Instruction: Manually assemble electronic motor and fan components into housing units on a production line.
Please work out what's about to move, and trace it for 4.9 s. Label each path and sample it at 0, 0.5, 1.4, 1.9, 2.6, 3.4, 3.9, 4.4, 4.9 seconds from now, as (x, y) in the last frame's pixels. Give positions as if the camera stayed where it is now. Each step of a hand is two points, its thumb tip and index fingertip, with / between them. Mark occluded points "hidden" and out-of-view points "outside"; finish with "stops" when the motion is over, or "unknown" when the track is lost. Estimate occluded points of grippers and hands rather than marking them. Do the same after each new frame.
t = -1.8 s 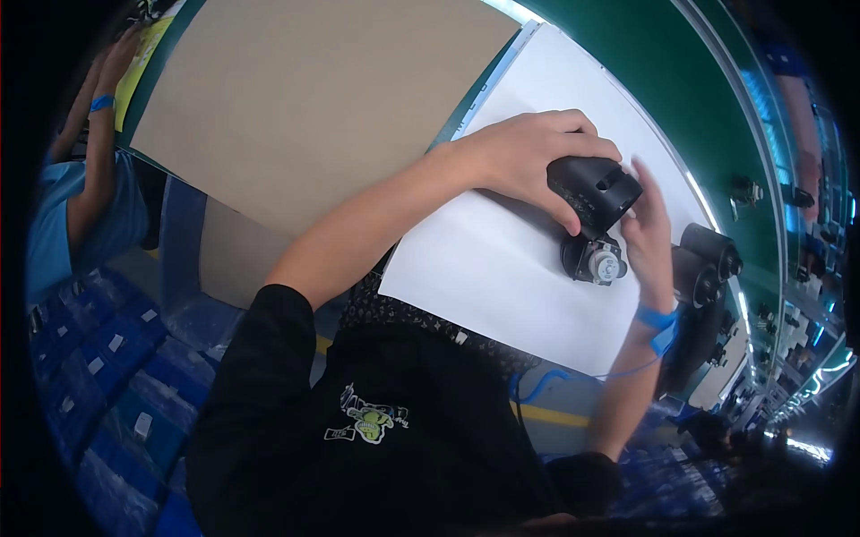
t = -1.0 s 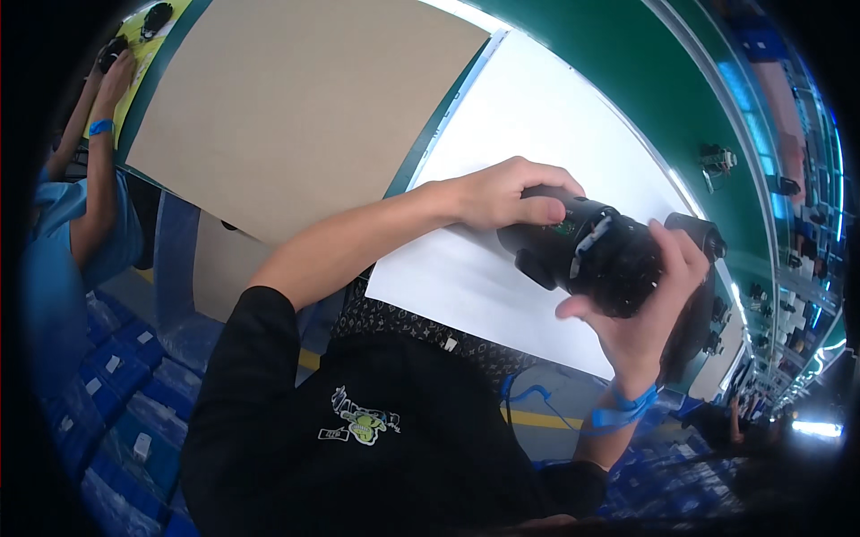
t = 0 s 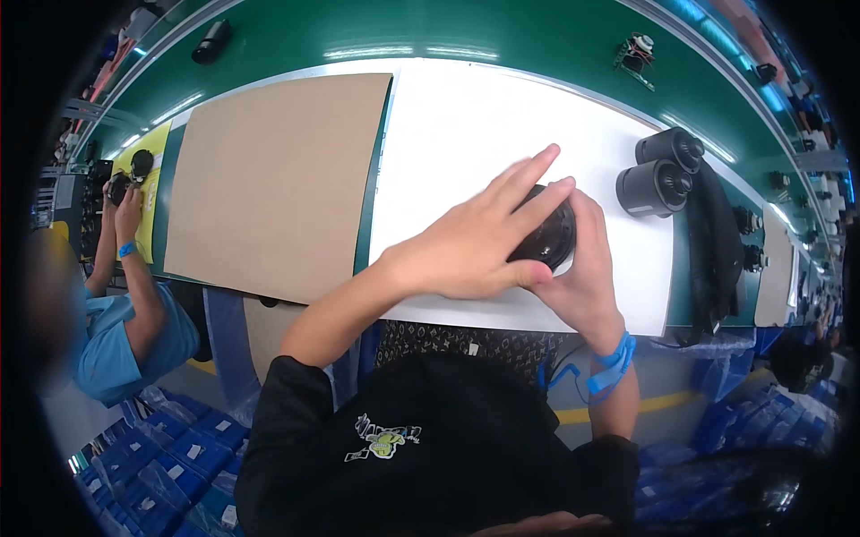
black cylindrical housing: (540, 234) (510, 214) (480, 27) (480, 27) (480, 27) (480, 27) hidden hidden hidden
black cylindrical housing: (653, 188) (653, 188) (527, 156) (518, 155) (437, 84) (495, 131) (510, 151) (526, 160) (533, 165)
motor and fan assembly with wired circuit boards: (636, 54) (636, 54) (636, 54) (600, 41) (595, 137) (595, 156) (556, 187) (557, 185) (571, 186)
left hand: (551, 282)/(557, 172) (550, 293)/(579, 194) (494, 127)/(522, 113) (505, 169)/(495, 100) (422, 77)/(398, 63) (490, 158)/(439, 89) (469, 194)/(486, 110) (492, 195)/(465, 110) (492, 195)/(476, 118)
right hand: (517, 267)/(565, 184) (539, 289)/(593, 173) (512, 222)/(508, 175) (603, 56)/(604, 17) (582, 169)/(582, 104) (604, 292)/(606, 280) (565, 166)/(555, 165) (562, 182)/(557, 180) (591, 159)/(586, 157)

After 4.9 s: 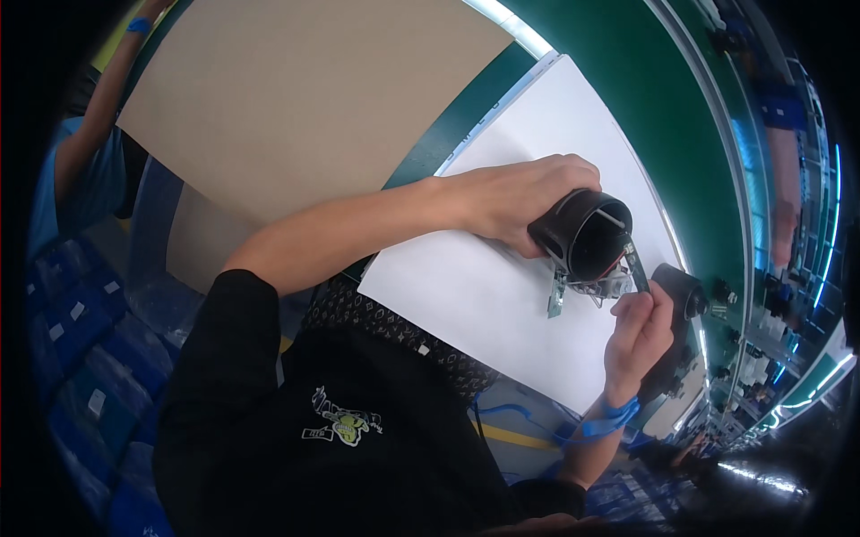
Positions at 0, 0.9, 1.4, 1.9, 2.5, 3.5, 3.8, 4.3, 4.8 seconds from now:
black cylindrical housing: (582, 234) (582, 240) (586, 229) (586, 224) (579, 247) (583, 269) stops
motor and fan assembly with wired circuit boards: (602, 281) (617, 276) (616, 277) (604, 280) (608, 304) (602, 330) (597, 324) (578, 340) (559, 356)
left hand: (541, 248)/(600, 192) (542, 249)/(606, 198) (545, 244)/(610, 195) (546, 246)/(606, 188) (539, 252)/(610, 213) (546, 272)/(619, 241) (544, 271)/(617, 236) (551, 278)/(622, 248) (537, 296)/(606, 237)
right hand: (643, 291)/(638, 280) (656, 262)/(660, 264) (613, 228)/(622, 231) (606, 336)/(619, 315) (602, 321)/(610, 313) (604, 340)/(647, 255) (592, 324)/(635, 249) (590, 316)/(640, 243) (602, 306)/(616, 244)

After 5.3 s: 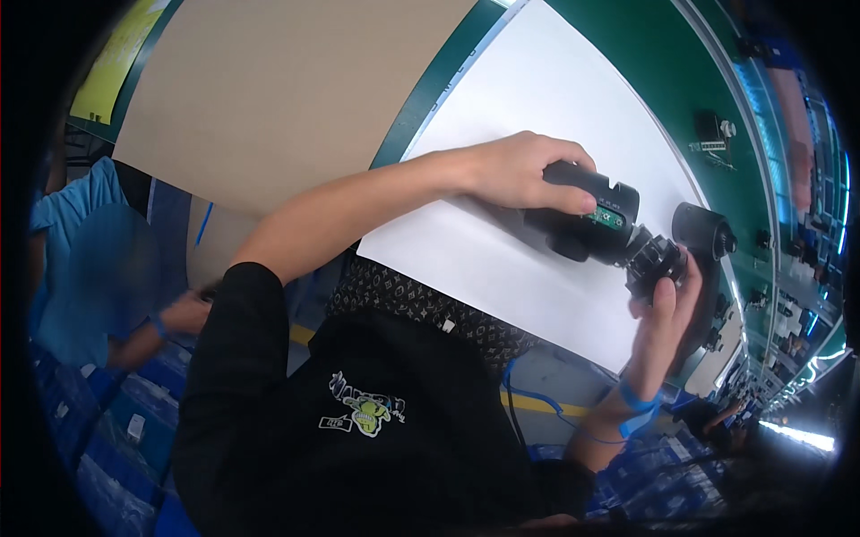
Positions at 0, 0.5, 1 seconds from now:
black cylindrical housing: (585, 215) (592, 239) (597, 247)
motor and fan assembly with wired circuit boards: (654, 266) (668, 255) (673, 262)
left hand: (584, 209)/(585, 177) (608, 215)/(588, 202) (609, 220)/(596, 209)
right hand: (666, 274)/(672, 247) (677, 236)/(659, 232) (681, 253)/(684, 236)

